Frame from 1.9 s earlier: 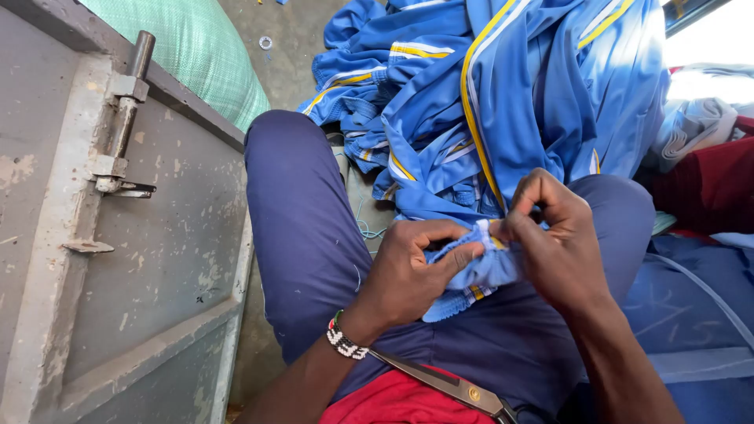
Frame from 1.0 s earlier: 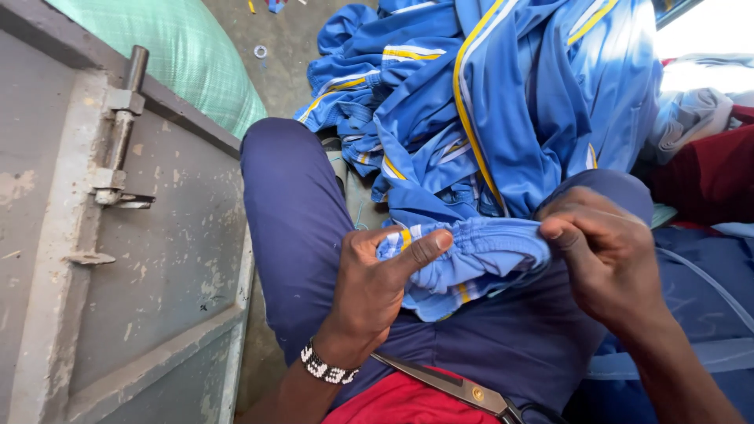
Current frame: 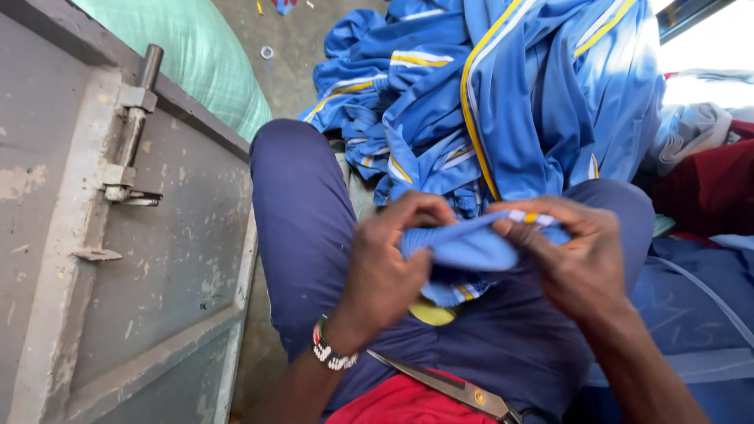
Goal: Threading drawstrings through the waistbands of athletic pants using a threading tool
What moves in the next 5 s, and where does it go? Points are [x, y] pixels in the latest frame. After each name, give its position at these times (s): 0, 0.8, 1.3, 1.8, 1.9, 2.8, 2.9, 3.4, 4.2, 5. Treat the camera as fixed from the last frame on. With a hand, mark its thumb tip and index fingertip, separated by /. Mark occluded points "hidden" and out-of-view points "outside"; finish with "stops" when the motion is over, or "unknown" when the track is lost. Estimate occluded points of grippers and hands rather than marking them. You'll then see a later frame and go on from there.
blue athletic pants with yellow and white stripes: [469, 250] [465, 263] [461, 262] [463, 262] [476, 257] [419, 243] [389, 275] [481, 252] [469, 252] [471, 256]
left hand: [419, 254]/[448, 221] [441, 282]/[446, 264] [453, 248]/[459, 267] [454, 245]/[377, 269] [434, 238]/[425, 236] [295, 344]/[238, 402] [253, 329]/[278, 357] [472, 243]/[467, 233] [448, 247]/[444, 236] [455, 242]/[452, 252]
right hand: [497, 225]/[495, 209] [499, 233]/[509, 230] [477, 228]/[489, 242] [572, 244]/[570, 263] [641, 214]/[628, 230] [523, 131]/[517, 114] [504, 215]/[492, 145] [509, 190]/[537, 205] [526, 214]/[522, 220] [491, 235]/[491, 229]

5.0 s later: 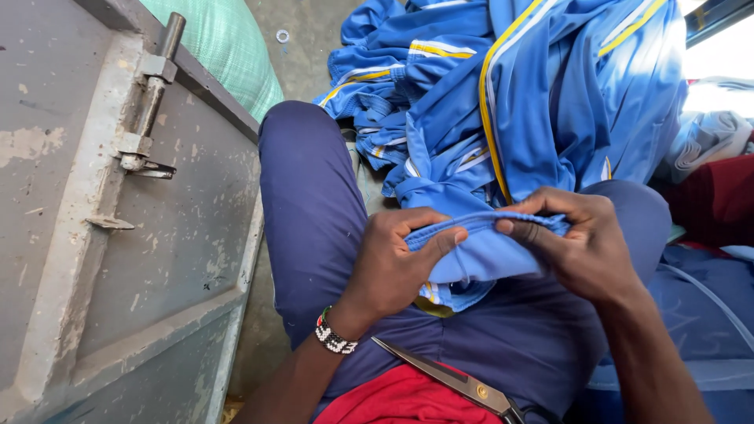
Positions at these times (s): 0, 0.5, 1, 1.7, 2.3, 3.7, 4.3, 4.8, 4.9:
blue athletic pants with yellow and white stripes: [481, 245] [467, 239] [472, 248] [511, 227] [416, 213] [478, 261] [474, 247] [455, 252] [470, 256]
left hand: [467, 229]/[462, 240] [409, 242]/[428, 224] [467, 228]/[480, 236] [450, 197]/[388, 242] [290, 266]/[297, 284] [480, 228]/[478, 228] [459, 239]/[466, 239] [454, 244]/[454, 252] [463, 230]/[443, 261]
right hand: [501, 226]/[501, 220] [499, 220]/[511, 210] [495, 211]/[504, 231] [684, 186]/[678, 202] [551, 118]/[554, 108] [459, 234]/[454, 205] [507, 201]/[532, 221] [480, 200]/[481, 238] [537, 201]/[468, 240]

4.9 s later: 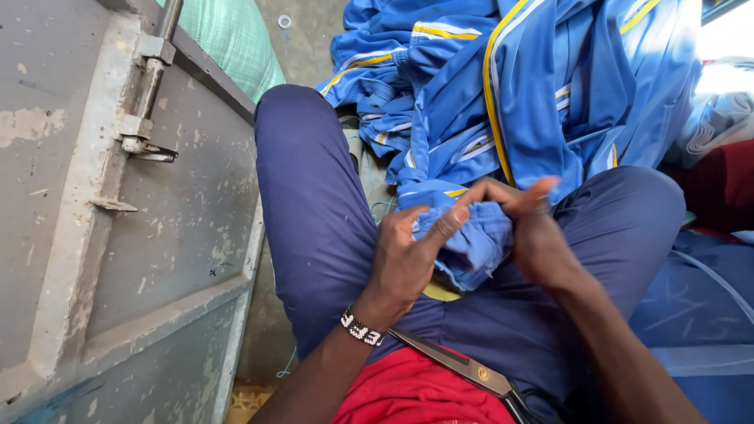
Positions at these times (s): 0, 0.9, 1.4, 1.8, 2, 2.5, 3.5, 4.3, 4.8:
blue athletic pants with yellow and white stripes: [469, 238] [426, 224] [470, 221] [482, 225] [472, 209] [476, 213] [472, 228] [477, 232] [481, 226]
left hand: [462, 212]/[442, 243] [400, 173]/[417, 202] [427, 228]/[453, 226] [482, 195]/[473, 189] [403, 199]/[410, 185] [461, 189]/[458, 203] [480, 205]/[477, 213] [492, 215]/[491, 227] [465, 211]/[456, 243]
right hand: [537, 181]/[468, 223] [510, 147]/[503, 134] [534, 313]/[504, 98] [472, 194]/[468, 163] [496, 170]/[497, 164] [528, 166]/[525, 163] [460, 207]/[470, 192] [498, 196]/[504, 201] [529, 177]/[508, 207]

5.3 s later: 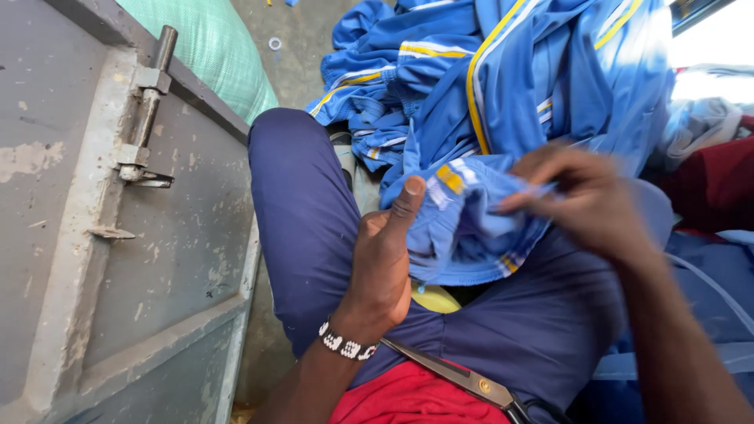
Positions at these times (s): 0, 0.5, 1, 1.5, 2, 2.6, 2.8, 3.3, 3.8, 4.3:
blue athletic pants with yellow and white stripes: [469, 218] [428, 221] [490, 230] [480, 211] [482, 201] [475, 203] [466, 216] [458, 215] [447, 235] [457, 244]
thin metal threading tool: hidden hidden hidden hidden hidden hidden hidden [430, 192] [464, 185] [509, 176]
left hand: [415, 182]/[377, 232] [268, 271]/[314, 271] [482, 211]/[477, 209] [418, 181]/[439, 141] [476, 167]/[478, 170] [441, 185]/[463, 171] [465, 185]/[466, 190] [444, 169]/[446, 163] [463, 179]/[462, 177] [506, 179]/[506, 190]
right hand: [510, 209]/[523, 196] [582, 144]/[585, 130] [506, 197]/[542, 186] [521, 157]/[527, 157] [526, 144]/[511, 141] [511, 155]/[528, 163] [462, 173]/[457, 153] [467, 169]/[468, 197] [451, 200]/[428, 194] [496, 177]/[474, 158]

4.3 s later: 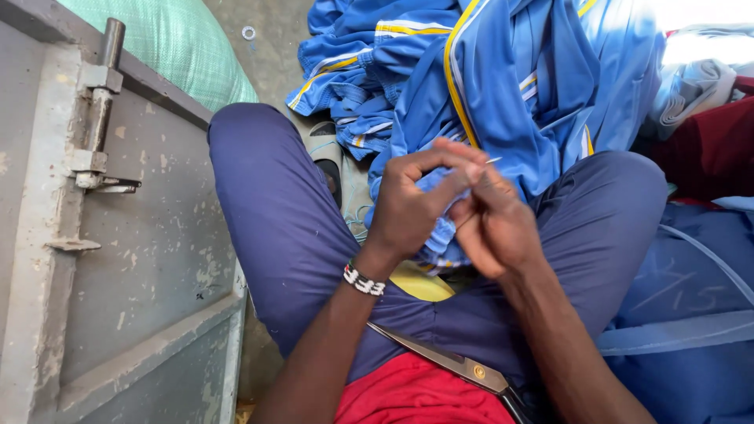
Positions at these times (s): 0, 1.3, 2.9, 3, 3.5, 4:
blue athletic pants with yellow and white stripes: [438, 236] [412, 197] [403, 165] [434, 172] [498, 217] [712, 284]
light blue drawstring: [357, 220] hidden [333, 150] [310, 167] [372, 243] [558, 230]
left hand: [480, 167]/[481, 178] [493, 244]/[510, 209] [197, 76]/[143, 144] [193, 95]/[154, 143] [219, 107]/[188, 112] [601, 127]/[604, 131]
right hand: [474, 163]/[450, 145] [462, 218]/[491, 195] [590, 183]/[599, 148] [613, 177]/[668, 160] outside unknown

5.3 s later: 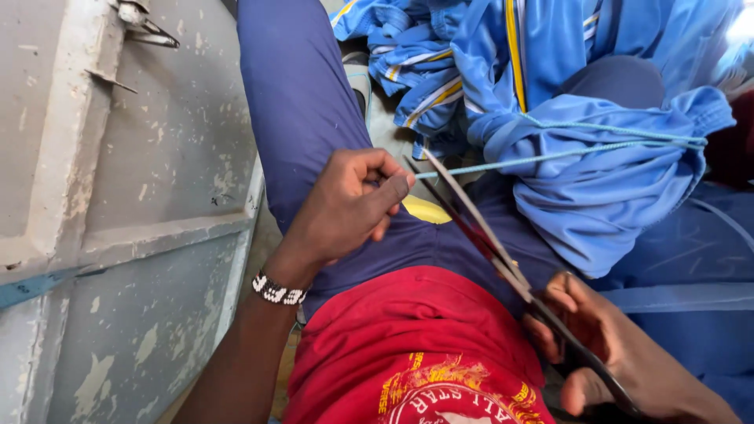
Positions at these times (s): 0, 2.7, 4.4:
large black-handled tailor's scissors: [511, 271] hidden [565, 284]
right hand: [554, 396]/[566, 321] outside/[748, 293] outside

